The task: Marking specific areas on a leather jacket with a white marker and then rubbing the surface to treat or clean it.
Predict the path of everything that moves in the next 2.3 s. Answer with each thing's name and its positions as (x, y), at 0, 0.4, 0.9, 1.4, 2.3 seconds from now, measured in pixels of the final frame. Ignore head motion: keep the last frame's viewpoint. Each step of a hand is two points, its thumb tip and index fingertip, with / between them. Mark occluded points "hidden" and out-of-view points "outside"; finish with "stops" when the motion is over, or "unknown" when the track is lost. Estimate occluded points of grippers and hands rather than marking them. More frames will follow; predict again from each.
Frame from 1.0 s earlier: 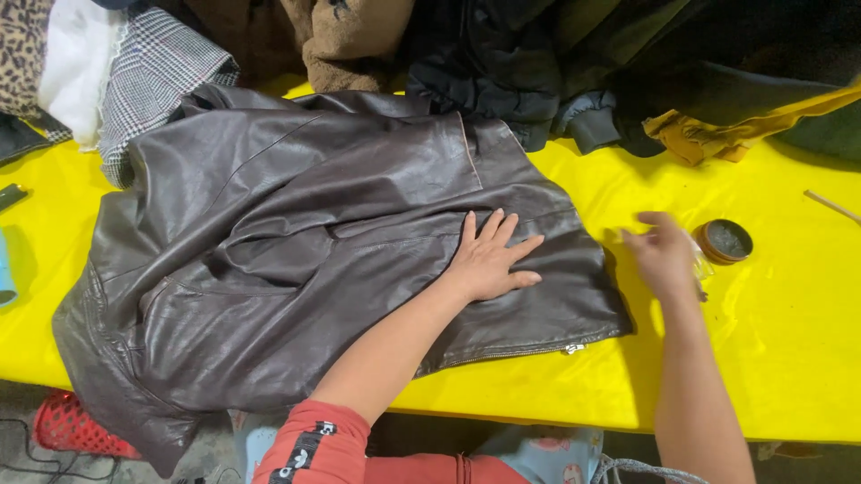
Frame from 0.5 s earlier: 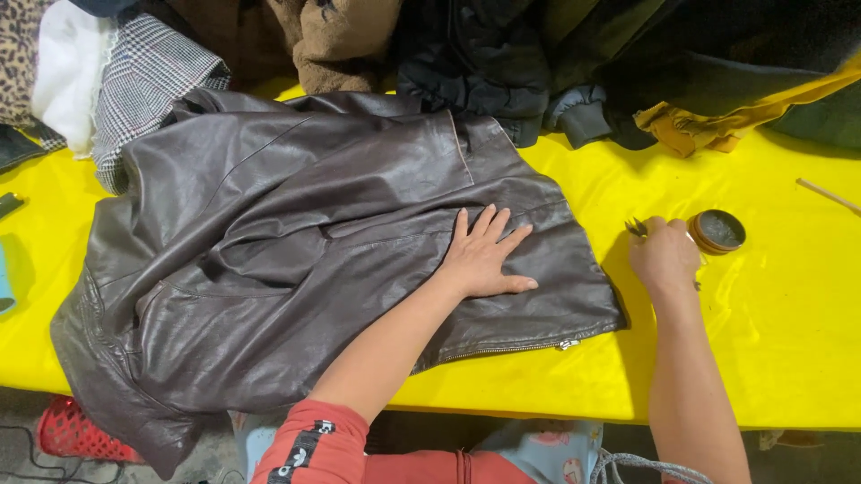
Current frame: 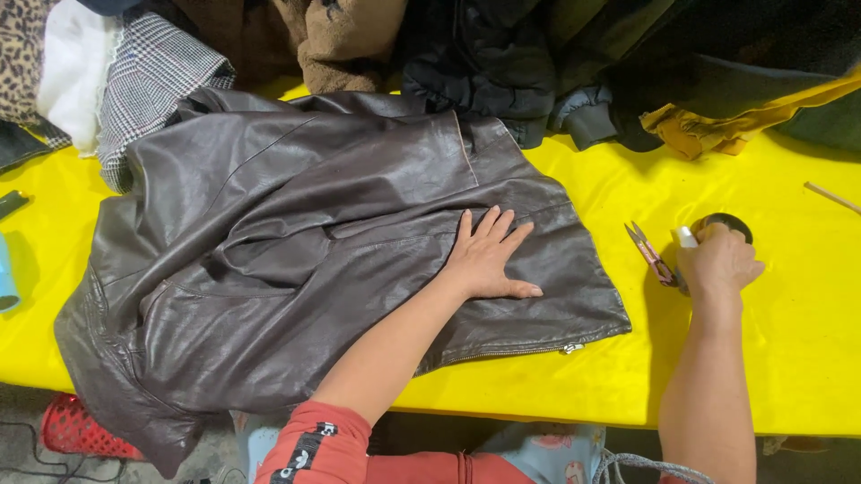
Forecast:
small clear spray bottle with white top: (687, 241) (678, 181) (637, 171) (612, 208) (597, 211)
right hand: (691, 251)/(695, 243) (668, 188)/(696, 154) (627, 177)/(633, 149) (601, 214)/(597, 191) (593, 214)/(587, 193)

